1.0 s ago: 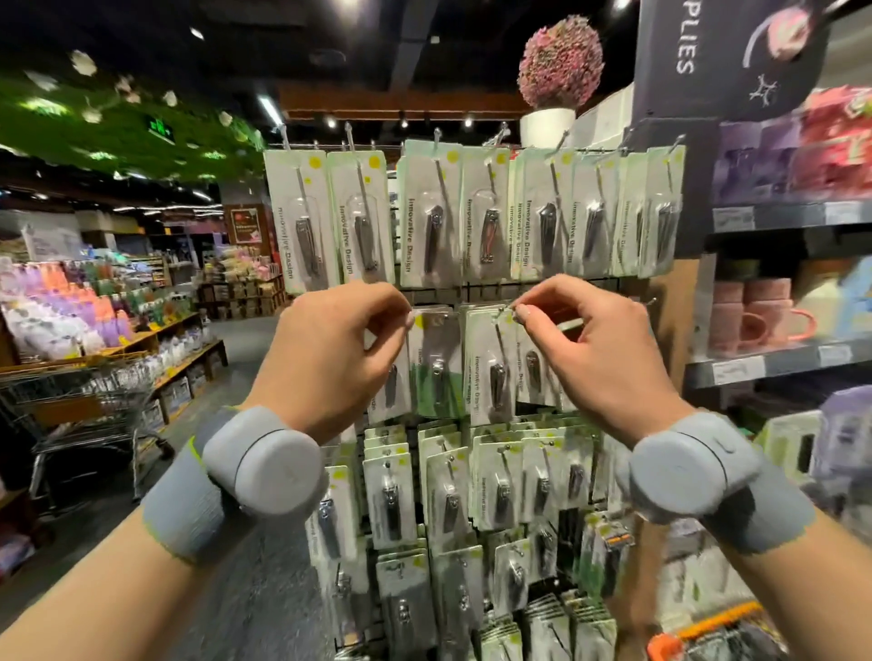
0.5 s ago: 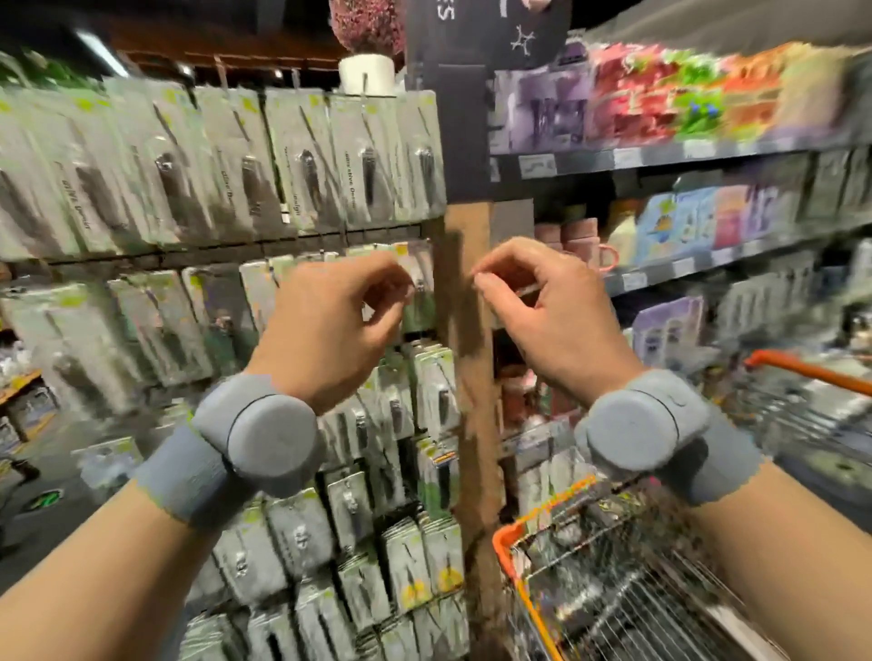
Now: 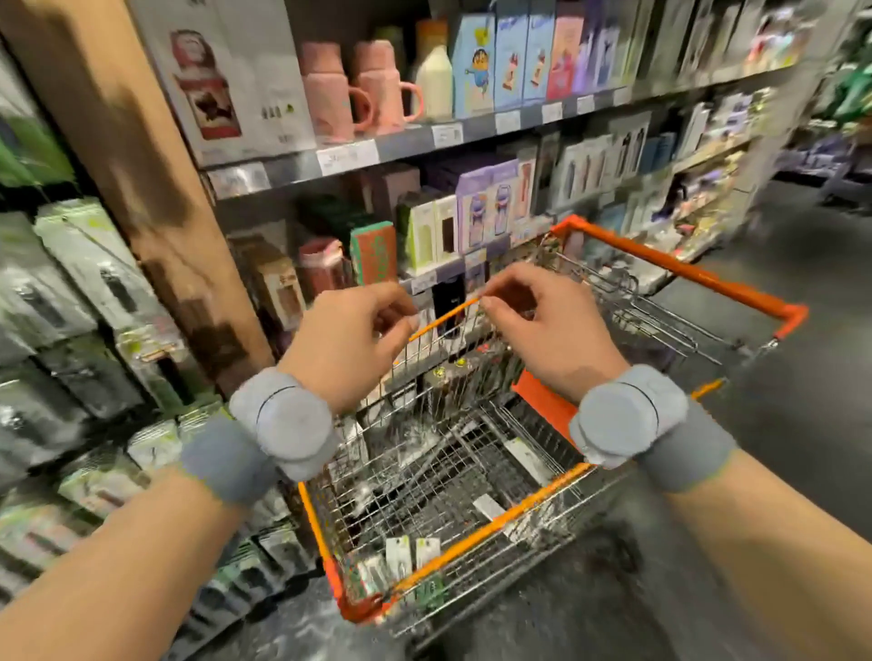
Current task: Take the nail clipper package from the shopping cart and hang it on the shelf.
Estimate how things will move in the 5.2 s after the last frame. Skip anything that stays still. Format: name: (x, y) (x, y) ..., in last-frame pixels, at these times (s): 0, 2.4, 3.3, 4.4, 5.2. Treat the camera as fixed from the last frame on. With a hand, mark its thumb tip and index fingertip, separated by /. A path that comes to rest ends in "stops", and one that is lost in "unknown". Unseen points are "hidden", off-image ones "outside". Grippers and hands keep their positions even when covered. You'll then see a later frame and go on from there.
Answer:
white nail clipper package: hidden (475, 489) (481, 498) (443, 405) (367, 312)
white nail clipper package: hidden (497, 490) (497, 490) (466, 412) (405, 302)
ribbed nail clipper package: hidden (506, 476) (496, 487) (463, 402) (398, 286)
left hand: (414, 316)/(415, 316) (481, 475)/(466, 485) (485, 483)/(477, 491) (438, 394)/(439, 405) (324, 303)/(325, 301)
right hand: (482, 296)/(474, 297) (518, 474)/(510, 464) (491, 492)/(495, 492) (450, 409)/(444, 411) (379, 306)/(371, 293)

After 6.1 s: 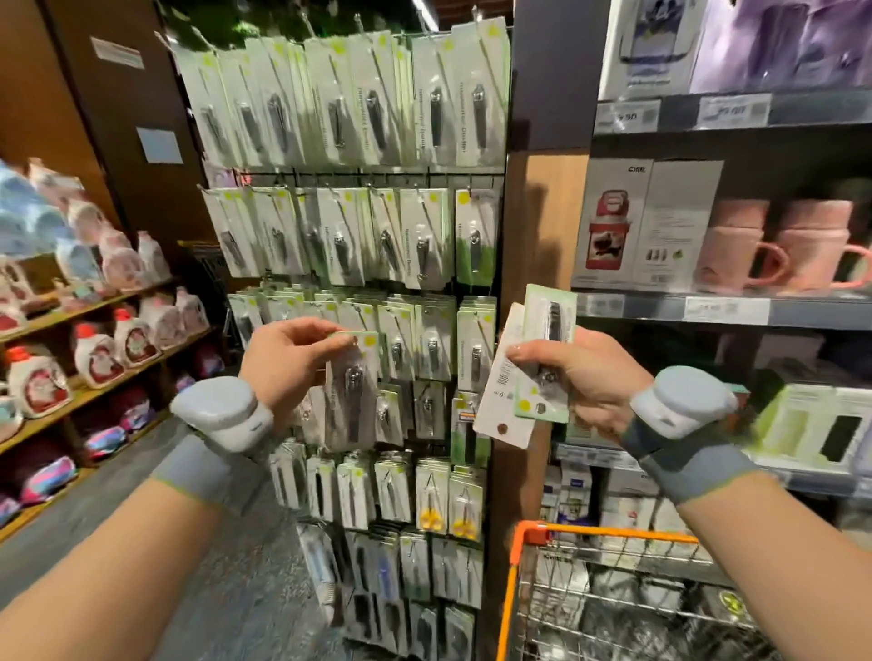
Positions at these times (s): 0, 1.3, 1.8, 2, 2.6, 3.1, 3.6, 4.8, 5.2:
white nail clipper package: (352, 391) (413, 419) stops
white nail clipper package: (505, 388) (411, 367) (425, 369) (426, 365) (375, 319) (348, 320) (278, 261) (220, 146) (223, 143)
ribbed nail clipper package: (548, 353) (477, 360) (490, 368) (487, 368) (521, 359) (502, 337) (466, 268) (331, 156) (336, 156)
left hand: (354, 335)/(355, 334) (410, 387)/(412, 389) (407, 384)/(418, 355) (409, 378)/(426, 354) (397, 320)/(390, 318) (390, 300)/(364, 315) (331, 245)/(320, 256) (267, 182)/(282, 172) (307, 218)/(302, 175)
right hand: (510, 356)/(511, 341) (448, 361)/(455, 348) (461, 363)/(463, 355) (460, 360)/(457, 356) (505, 347)/(488, 347) (478, 313)/(474, 318) (437, 254)/(441, 247) (307, 140)/(328, 139) (317, 145)/(325, 142)

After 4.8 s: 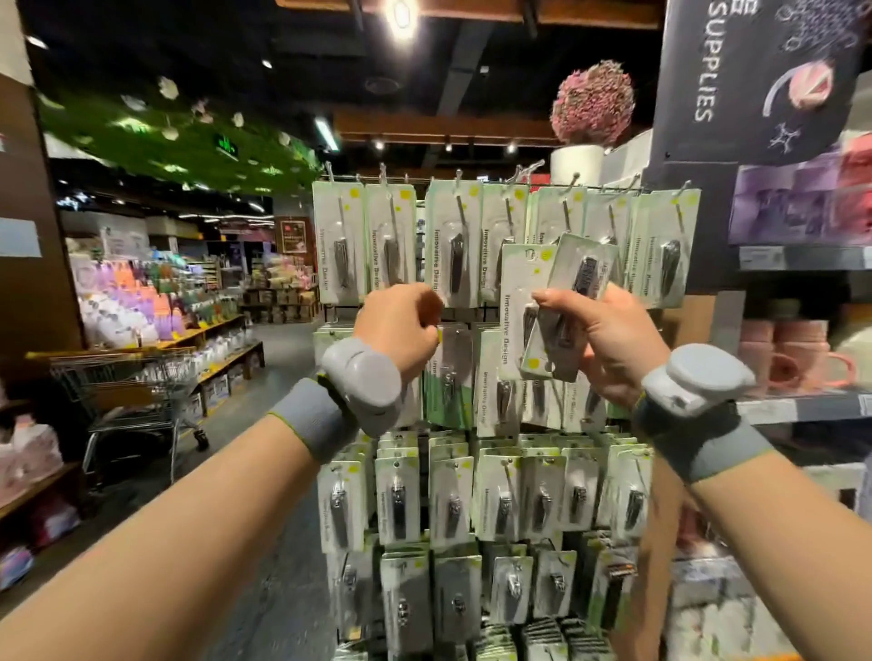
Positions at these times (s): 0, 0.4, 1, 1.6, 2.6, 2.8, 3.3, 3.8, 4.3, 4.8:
white nail clipper package: (520, 311) (527, 309) (554, 325) (451, 337) (325, 387) (328, 393) stops
ribbed nail clipper package: (568, 308) (565, 307) (577, 315) (548, 306) (386, 333) (394, 331) (458, 301) (426, 461) (373, 557) (337, 530)
left hand: (427, 325)/(441, 313) (461, 363)/(443, 312) (538, 273)/(526, 263) (424, 287)/(427, 277) (322, 335)/(324, 337) (322, 314)/(321, 306) (411, 337)/(411, 346) (425, 409)/(418, 416) (358, 523)/(354, 519) (322, 497)/(320, 489)
right hand: (534, 289)/(557, 289) (533, 293)/(552, 291) (551, 308)/(547, 291) (515, 298)/(525, 294) (332, 325)/(351, 323) (367, 296)/(356, 308) (468, 269)/(469, 267) (425, 421)/(429, 409) (369, 518)/(377, 513) (341, 489)/(341, 486)

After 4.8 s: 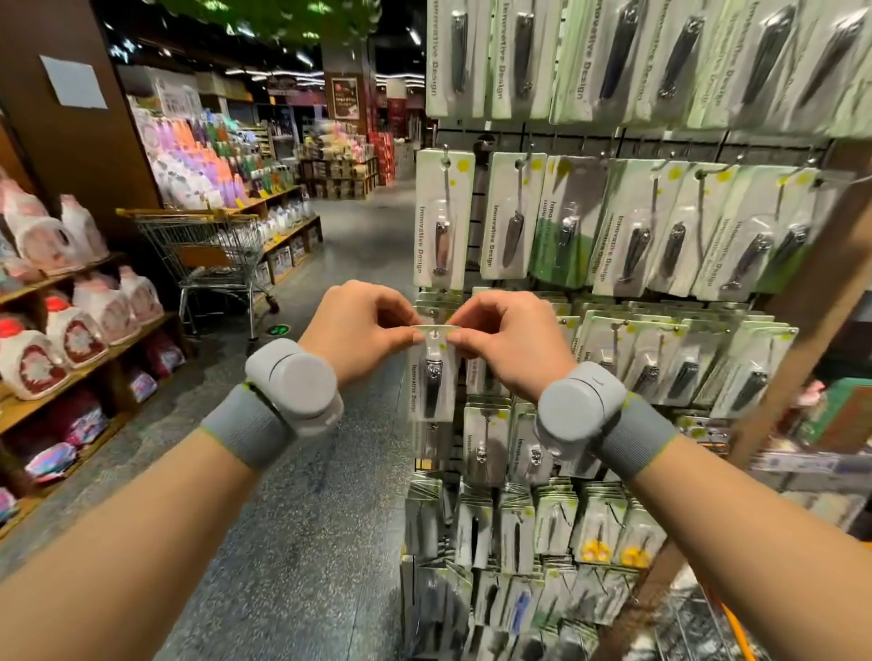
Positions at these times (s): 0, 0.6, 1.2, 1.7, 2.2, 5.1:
ribbed nail clipper package: (433, 375) (432, 360) (442, 355) stops
left hand: (427, 338)/(425, 330) (427, 314)/(421, 306) (425, 295)/(428, 282) (690, 431)/(695, 420) outside unknown
right hand: (446, 333)/(446, 330) (450, 312)/(446, 309) (485, 286)/(478, 282) (737, 424)/(725, 413) outside unknown

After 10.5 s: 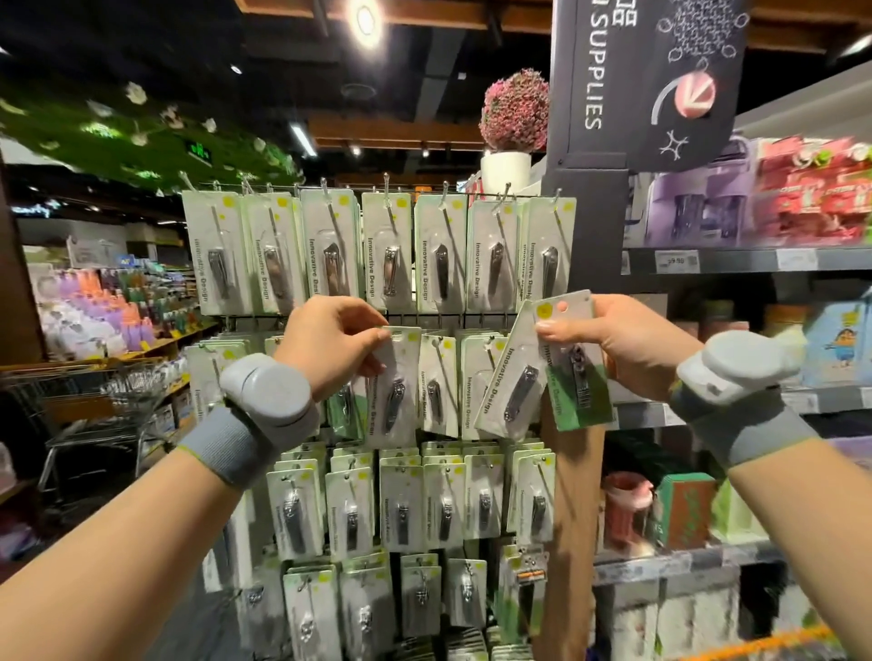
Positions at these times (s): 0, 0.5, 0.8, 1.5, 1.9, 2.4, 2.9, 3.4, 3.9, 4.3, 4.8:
white nail clipper package: (394, 388) (430, 386) (430, 389) (448, 394) hidden hidden hidden hidden hidden hidden hidden
white nail clipper package: (515, 377) (497, 381) (498, 378) (492, 375) (468, 366) (422, 381) (421, 410) (282, 483) (207, 441) (189, 352) (228, 252)
green nail clipper package: (575, 361) (555, 365) (554, 362) (549, 362) (545, 355) (562, 369) (527, 368) (405, 396) (379, 377) (335, 337) (324, 272)
left hand: (384, 329)/(390, 335) (416, 332)/(419, 337) (431, 334)/(428, 336) (468, 301)/(464, 303) (465, 344)/(464, 329) (413, 346)/(419, 313) (413, 359)/(404, 353) (287, 437)/(284, 425) (211, 392)/(210, 380) (189, 295)/(185, 277) (205, 188)/(215, 174)
right hand: (537, 327)/(527, 319) (518, 336)/(513, 326) (519, 330)/(513, 322) (515, 329)/(508, 320) (520, 313)/(509, 309) (551, 326)/(541, 311) (511, 324)/(501, 317) (385, 342)/(378, 343) (369, 280)/(356, 320) (299, 247)/(291, 265) (272, 169)/(246, 166)

